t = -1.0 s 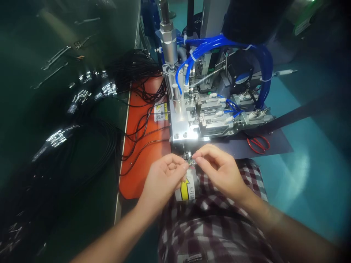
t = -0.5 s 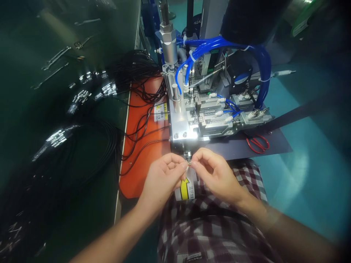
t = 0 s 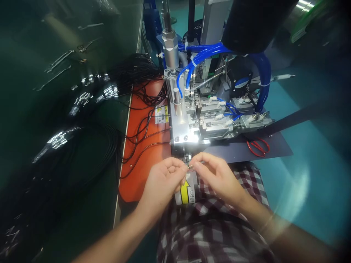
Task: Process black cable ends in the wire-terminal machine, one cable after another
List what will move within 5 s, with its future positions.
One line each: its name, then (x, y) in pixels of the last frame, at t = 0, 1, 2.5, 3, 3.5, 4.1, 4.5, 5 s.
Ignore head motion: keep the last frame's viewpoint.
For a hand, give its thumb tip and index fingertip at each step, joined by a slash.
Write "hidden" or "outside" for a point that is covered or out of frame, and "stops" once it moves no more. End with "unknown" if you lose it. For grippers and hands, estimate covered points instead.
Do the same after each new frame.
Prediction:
black cable: (189, 167) (188, 169) (189, 167) (187, 168) (188, 167) (189, 167) (190, 164) (190, 156)
left hand: (189, 168)/(185, 174) (189, 167)/(185, 174) (190, 165)/(186, 172) (187, 166)/(184, 174) (189, 169)/(185, 176) (189, 166)/(186, 174) (184, 166)/(189, 168) (178, 162)/(189, 158)
right hand: (192, 165)/(192, 170) (190, 166)/(193, 172) (189, 164)/(194, 173) (190, 167)/(192, 174) (189, 166)/(192, 173) (191, 167)/(193, 172) (193, 158)/(198, 167) (192, 153)/(196, 161)

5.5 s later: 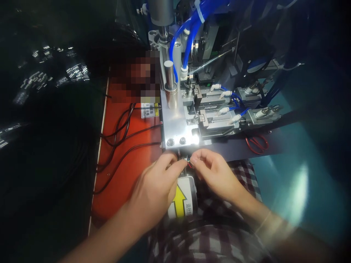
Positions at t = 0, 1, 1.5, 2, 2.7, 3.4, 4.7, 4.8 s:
right hand: (190, 158)/(194, 167) (190, 158)/(193, 166) (191, 159)/(192, 164) (193, 158)/(193, 163) (189, 167)/(190, 175) (191, 160)/(194, 167) (193, 158)/(192, 163) (194, 158)/(193, 164)

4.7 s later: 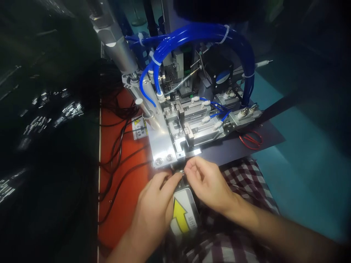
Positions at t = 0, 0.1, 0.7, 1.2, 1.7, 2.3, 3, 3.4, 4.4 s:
black cable: (182, 173) (182, 173) (182, 172) (180, 174) (184, 173) (183, 172) (172, 178) (152, 190) (153, 183)
left hand: (167, 187)/(180, 175) (167, 188)/(180, 176) (167, 187)/(179, 176) (165, 188)/(175, 178) (167, 187)/(179, 174) (165, 186)/(179, 173) (152, 205)/(164, 187) (117, 216)/(136, 198) (124, 219)/(142, 191)
right hand: (187, 170)/(187, 175) (188, 170)/(188, 176) (188, 164)/(191, 178) (187, 170)/(190, 179) (185, 167)/(191, 178) (186, 169)/(189, 178) (183, 171)/(190, 180) (183, 174)/(191, 181) (212, 202)/(217, 200)

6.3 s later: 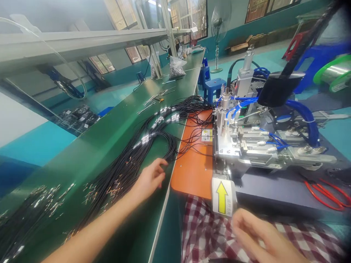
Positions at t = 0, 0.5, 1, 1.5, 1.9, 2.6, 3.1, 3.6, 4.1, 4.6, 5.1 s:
black cable: (166, 161) (206, 185) (187, 175) (190, 171) (189, 172) (188, 171) (189, 169) (187, 170) (186, 172) (189, 167) (191, 166)
left hand: (164, 172)/(168, 171) (204, 186)/(207, 180) (229, 182)/(231, 186) (230, 176)/(231, 179) (228, 177)/(225, 180) (228, 176)/(222, 179) (226, 172)/(224, 175) (225, 171)/(224, 174) (227, 174)/(224, 179) (229, 168)/(225, 175) (231, 167)/(225, 176)
right hand: (221, 225)/(222, 231) (224, 194)/(222, 190) (238, 181)/(239, 187) (235, 172)/(235, 177) (236, 173)/(236, 175) (229, 173)/(232, 176) (228, 173)/(230, 178) (228, 177)/(229, 182) (231, 177)/(231, 181) (231, 166)/(233, 173) (232, 166)/(232, 172)

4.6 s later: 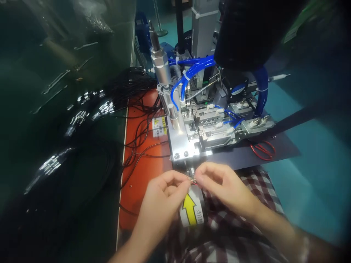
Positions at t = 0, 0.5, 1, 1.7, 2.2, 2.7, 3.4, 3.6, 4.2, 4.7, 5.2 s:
left hand: (192, 180)/(189, 188) (194, 178)/(189, 189) (191, 179)/(188, 189) (194, 187)/(191, 194) (198, 191)/(195, 198) (191, 181)/(188, 191) (192, 182)/(188, 194) (193, 182)/(189, 193) (190, 180)/(187, 193) stops

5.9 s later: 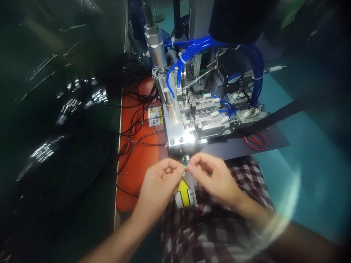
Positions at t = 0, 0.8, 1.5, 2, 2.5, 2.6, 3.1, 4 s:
black cable: (128, 192) (128, 193) (128, 193) (128, 195) (127, 195) (127, 195) (133, 187) (135, 184)
left hand: (185, 166)/(182, 176) (186, 167)/(183, 176) (186, 168)/(183, 176) (186, 168)/(184, 176) (189, 169)/(183, 180) (189, 170)/(186, 179) (178, 165)/(188, 160) (179, 165)/(186, 159)
right hand: (188, 168)/(190, 171) (189, 171)/(189, 172) (188, 170)/(191, 173) (189, 169)/(191, 173) (188, 168)/(195, 178) (190, 168)/(196, 178) (190, 153)/(195, 162) (191, 156)/(192, 162)

